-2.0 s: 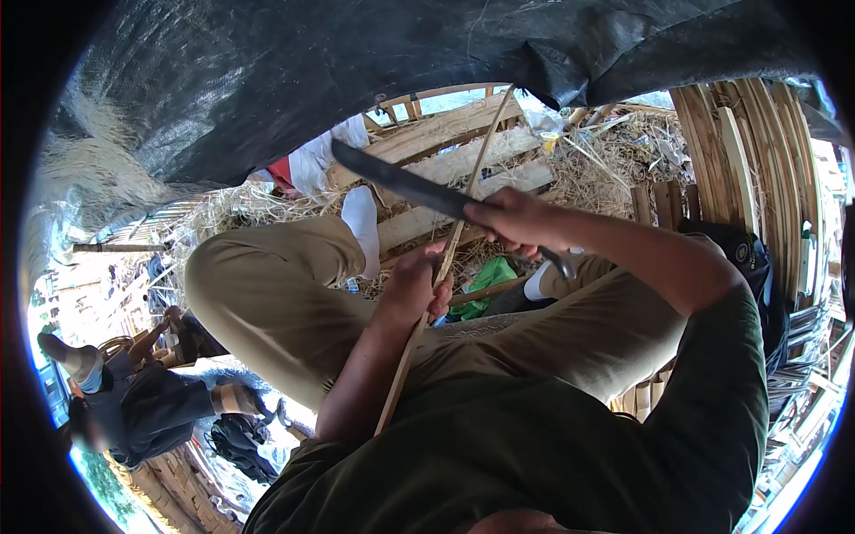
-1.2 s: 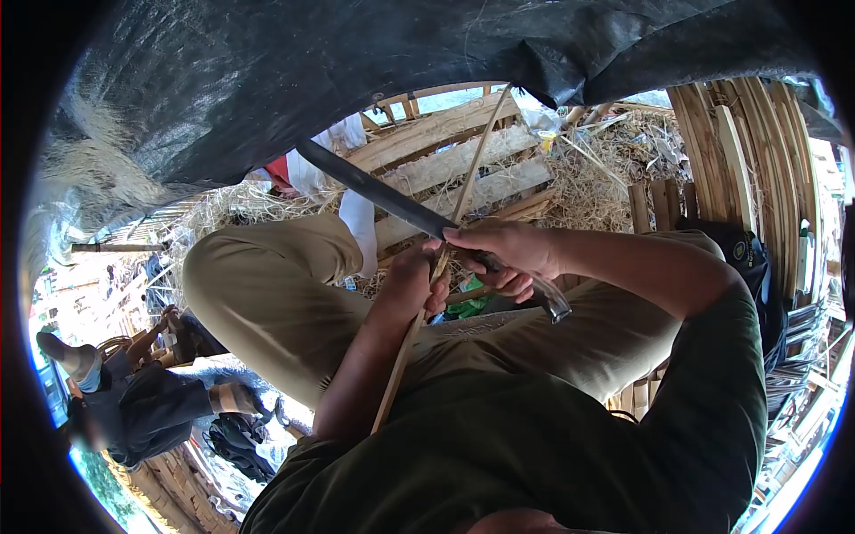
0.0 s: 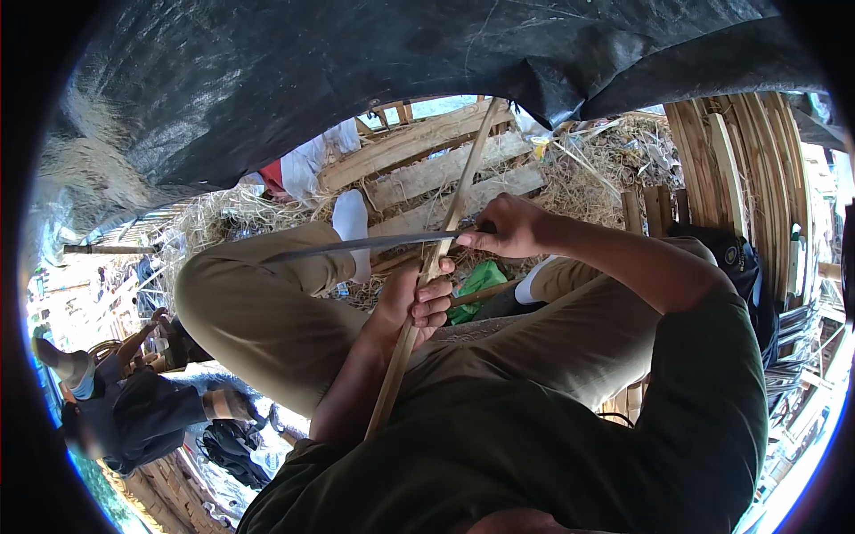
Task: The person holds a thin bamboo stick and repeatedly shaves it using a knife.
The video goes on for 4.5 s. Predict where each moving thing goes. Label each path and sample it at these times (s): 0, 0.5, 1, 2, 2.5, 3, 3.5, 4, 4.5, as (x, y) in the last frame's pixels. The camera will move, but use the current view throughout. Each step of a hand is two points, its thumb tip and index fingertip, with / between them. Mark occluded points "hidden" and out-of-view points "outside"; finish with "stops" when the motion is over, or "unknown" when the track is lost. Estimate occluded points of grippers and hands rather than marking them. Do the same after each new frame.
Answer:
long dark-bladed knife: (407, 239) (459, 150) (451, 177) (408, 239) (427, 211) (433, 197) (425, 213) (428, 181) (415, 197)
left hand: (439, 263)/(448, 266) (434, 266)/(444, 275) (427, 265)/(434, 271) (419, 262)/(428, 279) (431, 265)/(442, 277) (435, 264)/(443, 271) (424, 250)/(434, 261) stops
right hand: (461, 245)/(494, 239) (496, 167)/(533, 190) (485, 181)/(528, 201) (458, 235)/(509, 233) (468, 212)/(516, 215) (478, 202)/(517, 208) (477, 213)/(512, 209) (477, 194)/(520, 200) (460, 214)/(504, 215)

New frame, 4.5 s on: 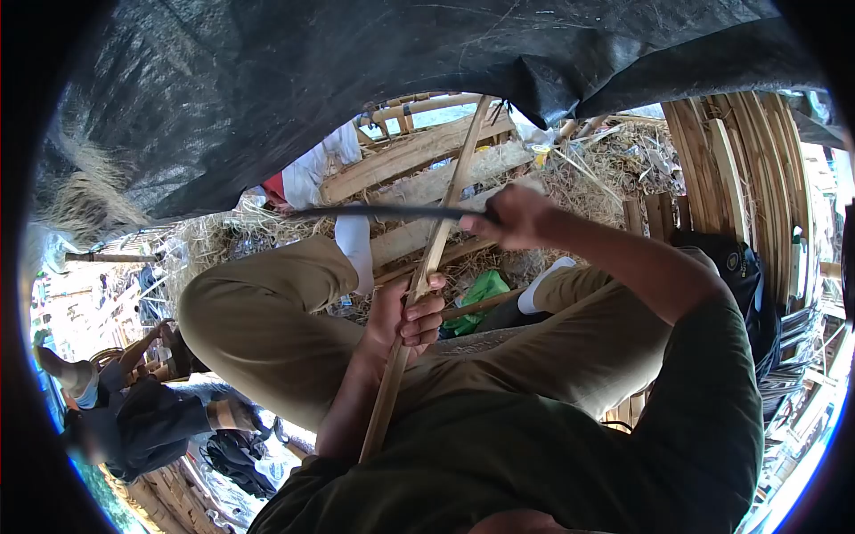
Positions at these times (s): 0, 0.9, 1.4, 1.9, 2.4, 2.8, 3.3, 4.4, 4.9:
long dark-bladed knife: (417, 212) (411, 230) (408, 239) (405, 259) (409, 253) (414, 225) (416, 227) (434, 209) (454, 177)
right hand: (462, 230)/(506, 229) (461, 234)/(502, 234) (465, 247)/(497, 237) (463, 256)/(495, 243) (469, 241)/(500, 225) (468, 228)/(501, 223) (468, 240)/(494, 238) (481, 217)/(511, 209) (485, 192)/(520, 194)

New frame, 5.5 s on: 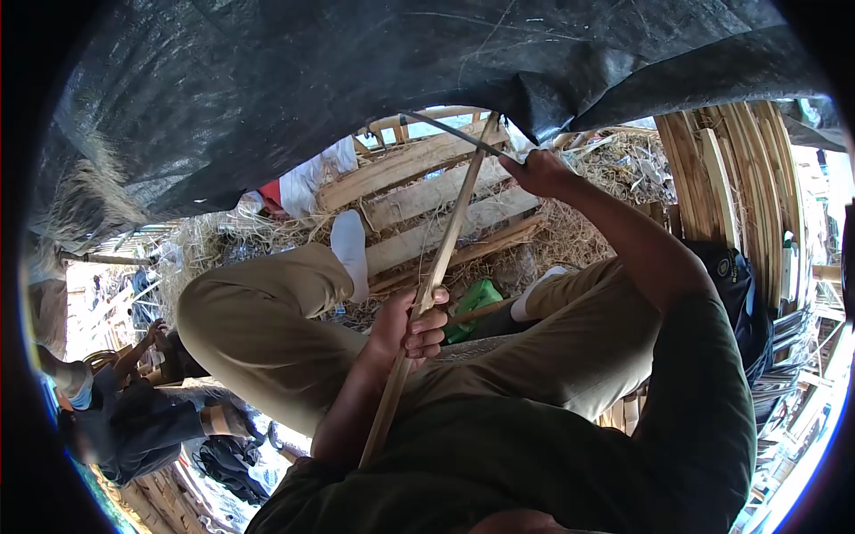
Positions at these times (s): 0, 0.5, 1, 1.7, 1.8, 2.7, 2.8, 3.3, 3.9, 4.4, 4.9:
thin bamboo stick: (434, 278) (443, 279) (459, 303) (443, 318) (444, 322) (435, 332) (435, 324) (444, 295) (442, 237) (442, 226) (444, 220)
long dark-bladed knife: (478, 144) (437, 197) (479, 199) (487, 216) (486, 216) (521, 201) (522, 205) (494, 181) (451, 183) (464, 154) (443, 180)
left hand: (429, 288)/(438, 298) (437, 283)/(448, 297) (447, 302)/(455, 328) (453, 292)/(458, 310) (450, 304)/(456, 321) (432, 319)/(445, 341) (435, 303)/(448, 325) (456, 253)/(458, 286) (442, 198)/(459, 233) (436, 202)/(450, 239) (446, 212)/(447, 228)
right hand: (499, 161)/(529, 176) (461, 218)/(507, 224) (468, 233)/(480, 248) (477, 257)/(496, 268) (476, 254)/(495, 266) (516, 249)/(523, 258) (538, 256)/(547, 262) (553, 216)/(563, 206) (493, 203)/(522, 216) (496, 172)/(531, 191) (498, 185)/(524, 187)

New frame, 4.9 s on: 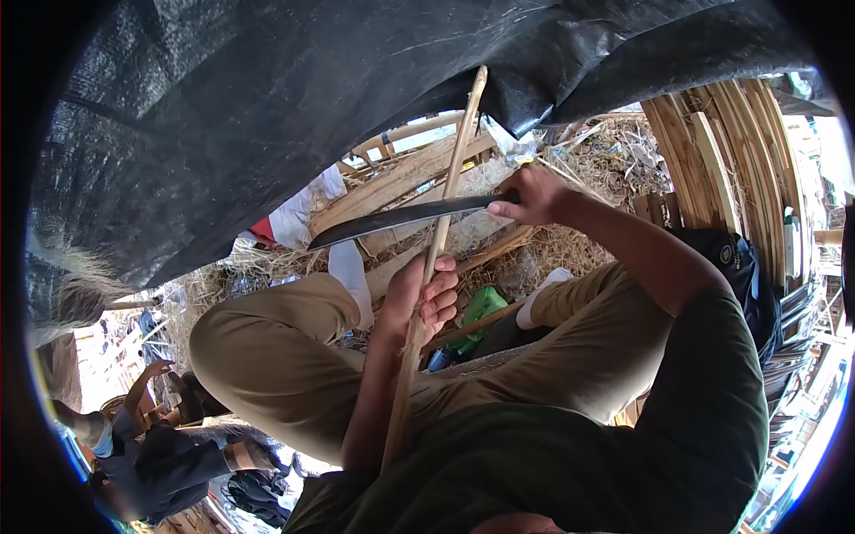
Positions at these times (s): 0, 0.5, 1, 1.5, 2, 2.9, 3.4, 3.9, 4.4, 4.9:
thin bamboo stick: (434, 259) (431, 259) (436, 263) (448, 267) stops
long dark-bladed knife: (430, 210) (425, 205) (415, 214) (419, 217) (416, 223) (414, 240) (428, 198) (428, 201) (415, 249) (435, 194)
left hand: (436, 250)/(438, 269) (438, 251)/(439, 266) (443, 256)/(443, 272) (454, 262)/(457, 279) (456, 267)/(460, 281) (450, 266)/(456, 283) (453, 265)/(454, 285) (448, 267)/(450, 288) (447, 268)/(450, 291) (452, 273)/(455, 292)
right hand: (487, 210)/(515, 205) (481, 210)/(516, 209) (472, 222)/(511, 211) (494, 192)/(507, 199) (495, 208)/(499, 217) (462, 249)/(507, 232) (469, 216)/(514, 210) (472, 215)/(515, 209) (464, 247)/(508, 223) (476, 207)/(523, 200)

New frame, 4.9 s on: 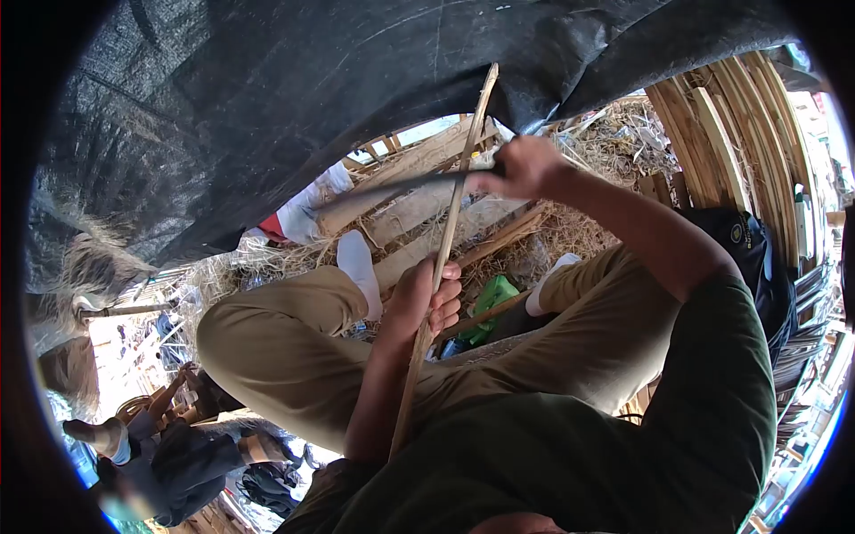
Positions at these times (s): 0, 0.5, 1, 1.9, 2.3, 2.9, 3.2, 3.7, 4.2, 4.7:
thin bamboo stick: (444, 254) (445, 257) (435, 259) (441, 256) (440, 261) (430, 278) (425, 290) (416, 341) (419, 361) (423, 367)
long dark-bladed knife: (430, 179) (434, 136) (436, 145) (442, 145) (453, 117) (477, 123) (453, 187) (456, 168) (464, 119) (471, 114)
left hand: (446, 254)/(449, 273) (446, 262)/(447, 280) (438, 261)/(439, 281) (441, 269)/(442, 288) (439, 274)/(441, 294) (427, 290)/(431, 311) (423, 300)/(426, 322) (412, 355)/(420, 377) (415, 363)/(424, 384) (421, 372)/(428, 394)
right hand: (470, 189)/(520, 181) (480, 151)/(531, 160) (483, 163)/(528, 157) (481, 157)/(527, 159) (503, 132)/(539, 136) (517, 138)/(555, 139) (519, 180)/(537, 151) (515, 163)/(547, 149) (517, 144)/(558, 152) (524, 147)/(563, 148)

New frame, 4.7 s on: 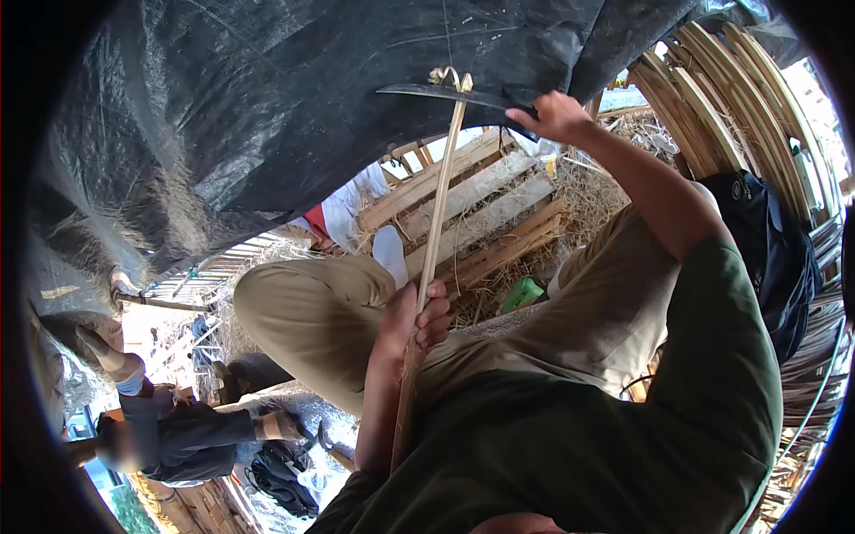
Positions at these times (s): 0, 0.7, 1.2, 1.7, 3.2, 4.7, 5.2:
thin bamboo stick: (429, 267) (424, 266) (432, 266) (428, 265) (415, 257) (447, 222) (451, 219)
long dark-bladed knife: (470, 96) (482, 121) (490, 97) (515, 106) (511, 127) (439, 198) (467, 133)
left hand: (428, 276)/(432, 293) (424, 282)/(425, 294) (431, 280)/(434, 293) (427, 270)/(430, 285) (415, 246)/(423, 263) (445, 218)/(450, 231) (449, 215)/(454, 233)
right hand: (510, 112)/(547, 118) (511, 133)/(546, 132) (514, 116)/(547, 127) (542, 113)/(576, 127) (558, 119)/(604, 141) (488, 195)/(493, 179) (496, 138)/(515, 142)

